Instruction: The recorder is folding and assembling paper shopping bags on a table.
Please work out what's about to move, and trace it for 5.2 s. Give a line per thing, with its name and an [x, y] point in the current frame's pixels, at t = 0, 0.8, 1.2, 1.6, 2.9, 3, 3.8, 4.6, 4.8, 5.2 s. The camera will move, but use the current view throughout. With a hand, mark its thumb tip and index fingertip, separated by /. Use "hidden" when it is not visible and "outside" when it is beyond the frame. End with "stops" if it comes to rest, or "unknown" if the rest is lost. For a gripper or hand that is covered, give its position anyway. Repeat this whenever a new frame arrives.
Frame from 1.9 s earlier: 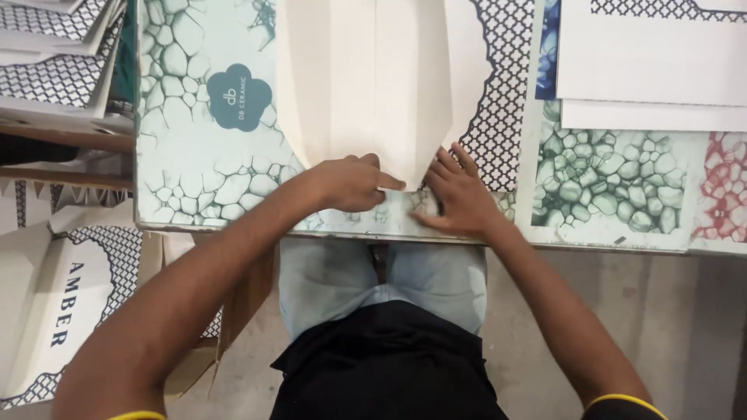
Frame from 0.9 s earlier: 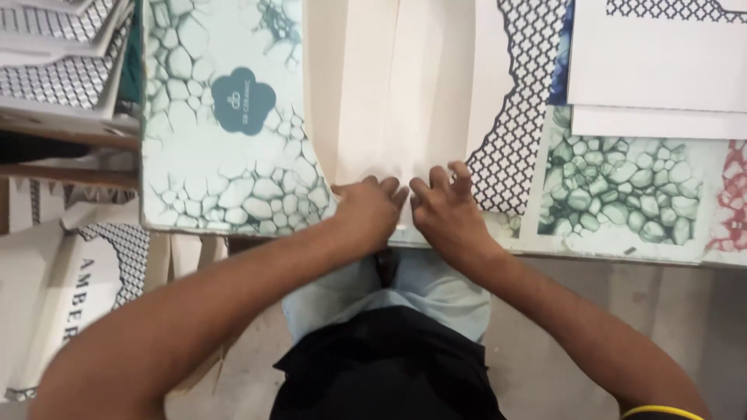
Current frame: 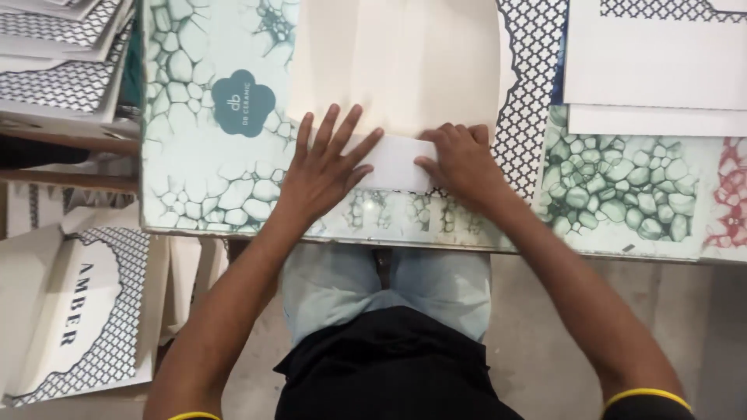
white AMBER paper bag with black lattice pattern: [420, 84] [417, 86] [428, 78] [423, 82] [415, 149] [420, 158] [427, 142] stops
left hand: [375, 167]/[381, 125] [463, 124]/[459, 51] [443, 120]/[459, 76] [432, 136]/[420, 90] [336, 224]/[280, 186] [341, 208]/[276, 157] [398, 76]/[393, 1] [394, 66]/[395, 4] [393, 68]/[394, 4] [399, 66]/outside
right hand: [418, 163]/[424, 137] [420, 172]/[411, 135] [462, 151]/[458, 133] [424, 158]/[432, 126] outside [423, 5]/outside [409, 76]/[433, 12] [448, 16]/[454, 30] [448, 19]/[454, 35] [448, 22]/[449, 31]

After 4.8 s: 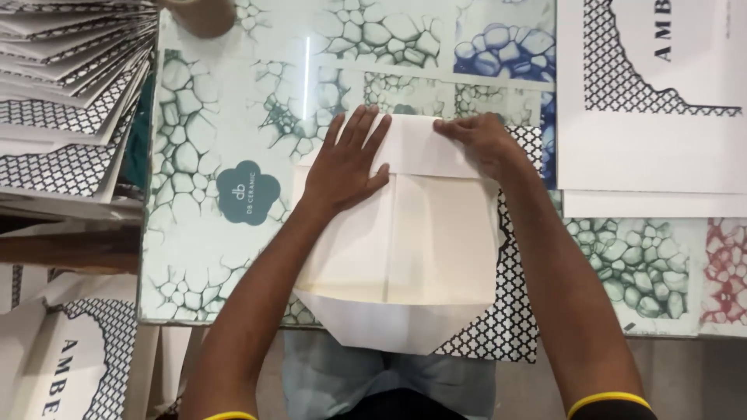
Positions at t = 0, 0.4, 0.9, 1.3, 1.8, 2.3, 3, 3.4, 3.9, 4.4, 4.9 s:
white AMBER paper bag with black lattice pattern: [417, 237] [417, 237] [411, 243] [416, 242] [417, 243] [443, 243] [454, 231] [455, 224] [430, 294] [416, 273] [406, 268]
left hand: [384, 171]/[383, 118] [389, 170]/[390, 115] [395, 163]/[399, 114] [319, 327]/[289, 314] [342, 321]/[301, 302] [367, 308]/[366, 268] [397, 276]/[384, 243] [368, 272]/[364, 300] [370, 113]/[362, 155] [384, 360]/[379, 355] [409, 360]/[396, 330]
right hand: [434, 126]/[441, 134] [434, 128]/[436, 132] [426, 135]/[436, 110] [362, 151]/[370, 114] [358, 153]/[369, 113] [372, 121]/[373, 111] [390, 213]/[392, 175] [390, 209]/[396, 172] [358, 285]/[357, 243] [385, 226]/[365, 203] [468, 177]/[423, 158]

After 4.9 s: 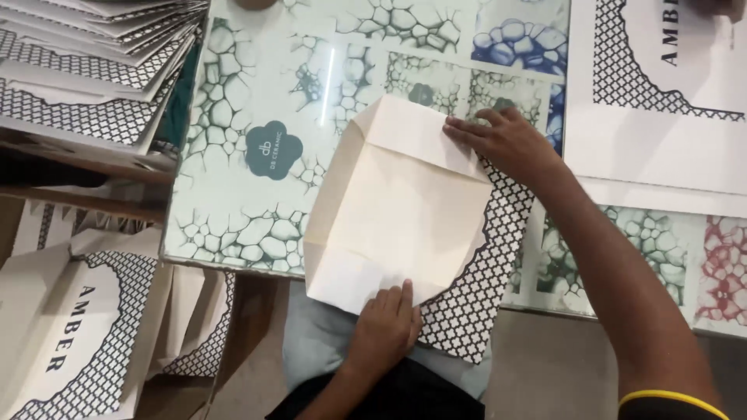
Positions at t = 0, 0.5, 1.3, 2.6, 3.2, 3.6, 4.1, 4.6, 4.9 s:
white AMBER paper bag with black lattice pattern: [420, 228] [420, 226] [420, 177] [416, 187] [410, 203] [408, 207] [406, 213] [394, 217] [396, 220]
left hand: [416, 312]/[406, 283] [371, 297]/[374, 263] [390, 269]/[382, 227] [420, 237]/[404, 263] [414, 122]/[412, 188] [473, 56]/[454, 96] [313, 301]/[287, 296] [323, 291]/[301, 285] [321, 251]/[300, 215]
right hand: [483, 152]/[443, 129] [438, 134]/[439, 123] [373, 213]/[390, 153] [374, 211]/[382, 166] [392, 202]/[415, 146] [398, 199]/[421, 154] [404, 198]/[429, 152] [407, 193]/[427, 156] [414, 186]/[425, 158]

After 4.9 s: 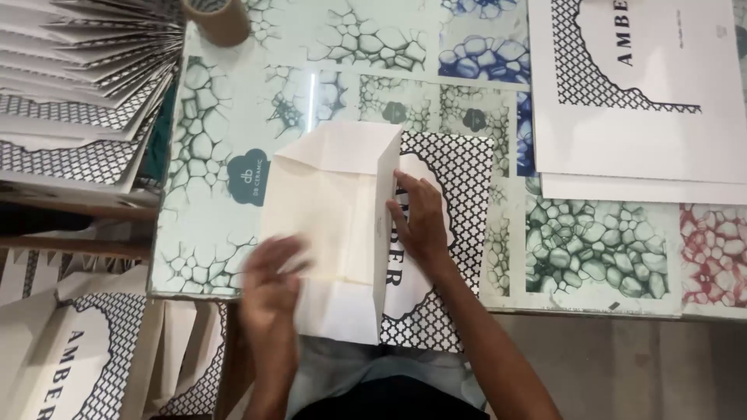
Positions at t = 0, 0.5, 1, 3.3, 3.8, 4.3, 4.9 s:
white AMBER paper bag with black lattice pattern: [376, 237] [370, 241] [374, 240] [382, 196] [371, 230] stops
left hand: [297, 271]/[276, 238] [461, 171]/[597, 163] [291, 292]/[251, 273] unknown
right hand: [390, 202]/[398, 174] [395, 205]/[402, 181] [396, 200]/[401, 175] [403, 183]/[403, 166] [400, 190]/[402, 167] stops

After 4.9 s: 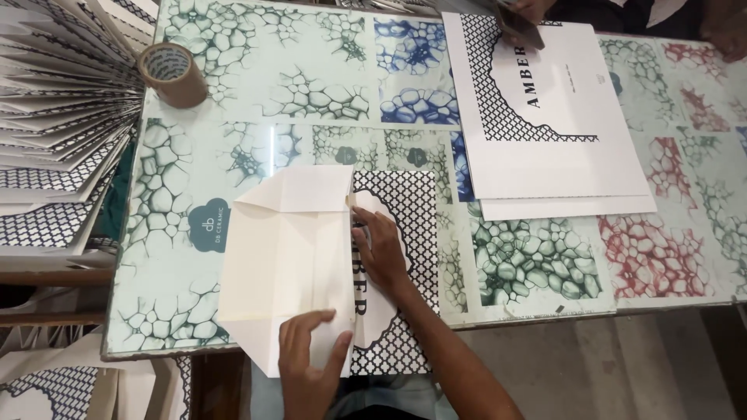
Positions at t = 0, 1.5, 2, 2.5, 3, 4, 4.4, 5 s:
white AMBER paper bag with black lattice pattern: [333, 271] [324, 250] stops
left hand: [345, 331]/[330, 324] [353, 299]/[329, 263] [347, 303]/[332, 265] [353, 306]/[328, 262] [349, 306]/[328, 264] [349, 299]/[328, 260] stops
right hand: [355, 230]/[356, 209] [388, 202]/[378, 192] [359, 224]/[358, 216] [355, 229]/[354, 223] [409, 203]/[394, 191] [368, 290]/[372, 284] stops

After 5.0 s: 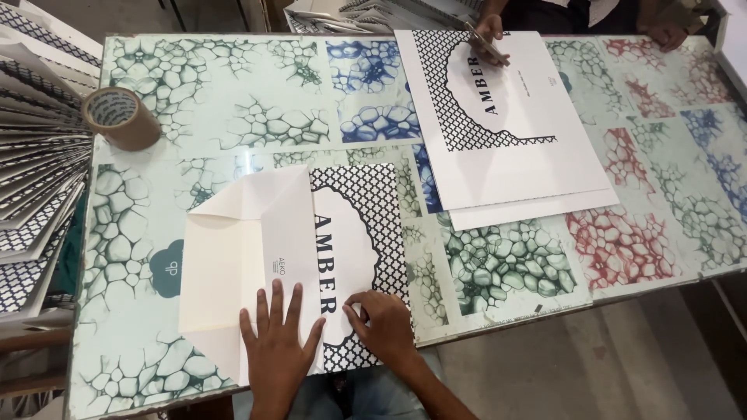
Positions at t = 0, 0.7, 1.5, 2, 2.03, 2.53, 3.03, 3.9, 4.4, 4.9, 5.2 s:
white AMBER paper bag with black lattice pattern: [296, 272] [295, 270] [289, 267] [293, 270] [292, 272] [295, 272] [298, 268] [295, 266] [183, 359] outside outside
left hand: [322, 320]/[296, 283] [321, 319]/[296, 283] [322, 316]/[292, 283] [324, 325]/[295, 291] [324, 324]/[294, 290] [325, 323]/[297, 288] [302, 388]/[289, 379] [291, 375]/[267, 373] unknown
right hand: [346, 307]/[350, 306] [345, 305]/[349, 304] [338, 303]/[345, 299] [342, 312]/[347, 308] [342, 310]/[346, 306] [342, 307]/[347, 305] [344, 304]/[348, 302] [358, 313]/[348, 314] [356, 289]/[350, 290] [339, 304]/[338, 297] [332, 311]/[333, 304]

